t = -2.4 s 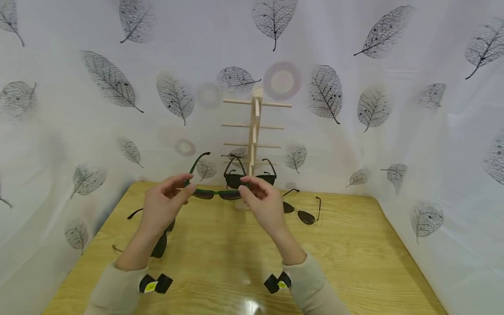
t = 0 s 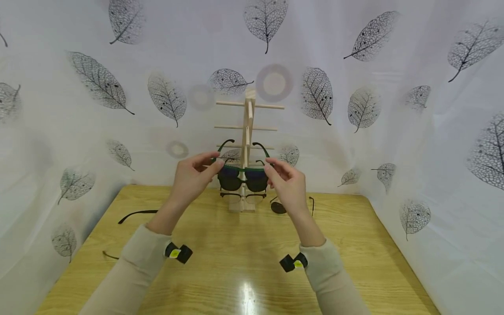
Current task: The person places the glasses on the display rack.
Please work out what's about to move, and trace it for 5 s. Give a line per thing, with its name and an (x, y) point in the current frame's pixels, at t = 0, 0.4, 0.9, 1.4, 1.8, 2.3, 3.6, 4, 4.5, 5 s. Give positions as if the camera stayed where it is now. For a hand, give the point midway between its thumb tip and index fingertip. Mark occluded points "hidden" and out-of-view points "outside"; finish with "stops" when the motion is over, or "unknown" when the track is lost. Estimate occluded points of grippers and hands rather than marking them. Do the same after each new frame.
left hand: (222, 159) (223, 154) (224, 151) (225, 150) (227, 151) (226, 152) (227, 153) (224, 154) (211, 168) (189, 192)
right hand: (264, 164) (266, 159) (265, 157) (266, 155) (266, 155) (266, 156) (266, 156) (269, 156) (267, 169) (236, 189)

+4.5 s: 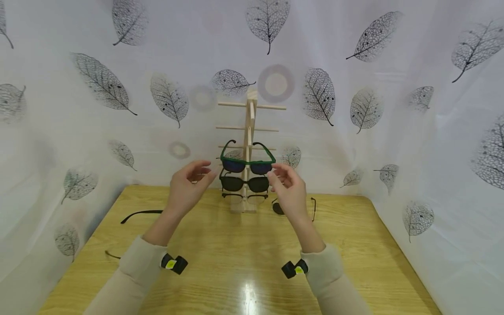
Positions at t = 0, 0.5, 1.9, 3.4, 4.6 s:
left hand: (213, 168) (191, 193) (141, 244) (140, 257) (134, 258)
right hand: (269, 169) (238, 190) (179, 208) (159, 216) (162, 219)

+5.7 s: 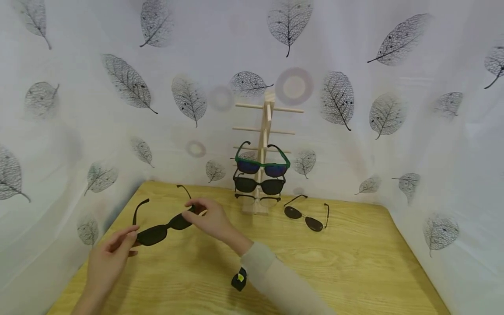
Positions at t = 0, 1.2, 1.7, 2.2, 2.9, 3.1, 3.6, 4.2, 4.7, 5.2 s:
black thick-framed sunglasses: (167, 227) (198, 184) (213, 176) (228, 174) (253, 168) (257, 163) (264, 152) (266, 144) stops
left hand: (136, 228) (163, 179) (179, 166) (194, 161) (219, 153) (226, 149) (235, 137) (237, 129) (239, 127) (240, 131)
right hand: (182, 211) (220, 174) (238, 167) (253, 167) (277, 164) (283, 159) (290, 146) (292, 136) stops

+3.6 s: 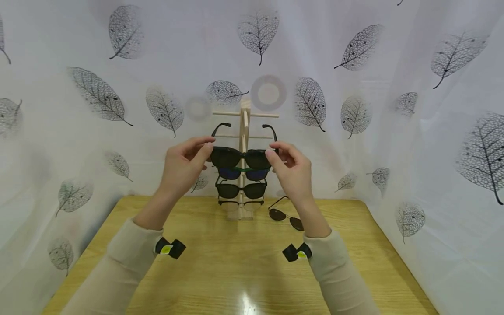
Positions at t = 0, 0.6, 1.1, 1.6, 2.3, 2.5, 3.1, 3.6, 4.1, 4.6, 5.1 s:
black thick-framed sunglasses: (243, 157) (243, 149) stops
left hand: (213, 143) (215, 136) (216, 134) (218, 138) (219, 140) (219, 139) (218, 139) (218, 139) (210, 146) (222, 174) (248, 201)
right hand: (268, 149) (269, 140) (267, 139) (266, 139) (266, 140) (266, 140) (266, 139) (267, 139) (273, 142) (290, 159) (304, 180)

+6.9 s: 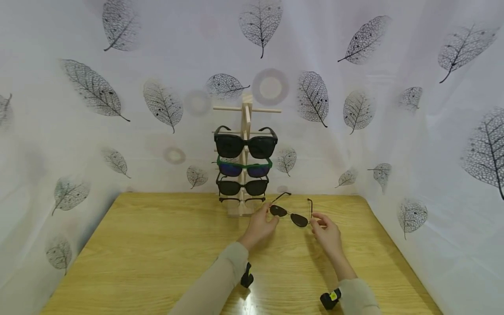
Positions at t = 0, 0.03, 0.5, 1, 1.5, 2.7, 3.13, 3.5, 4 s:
metal aviator sunglasses: (288, 214) (288, 214) (289, 215) (292, 219) (293, 218) (312, 209) (315, 203) (319, 196) (322, 185)
left hand: (274, 209) (274, 208) (276, 209) (277, 211) (277, 211) (292, 200) (295, 196) (296, 190) (296, 180)
right hand: (311, 217) (311, 217) (311, 218) (312, 219) (312, 218) (332, 208) (336, 202) (340, 193) (344, 181)

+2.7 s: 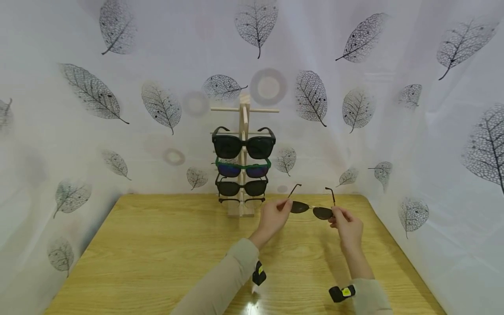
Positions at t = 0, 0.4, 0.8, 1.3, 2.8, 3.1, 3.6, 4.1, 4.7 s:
metal aviator sunglasses: (311, 209) (314, 203) (317, 196) (319, 185) (299, 149) (290, 141) (271, 134) (257, 130) (246, 122)
left hand: (292, 200) (294, 196) (295, 190) (295, 180) (265, 139) (256, 133) (237, 124) (223, 118) (213, 111)
right hand: (332, 207) (336, 201) (340, 193) (343, 180) (329, 141) (321, 133) (302, 126) (287, 121) (277, 117)

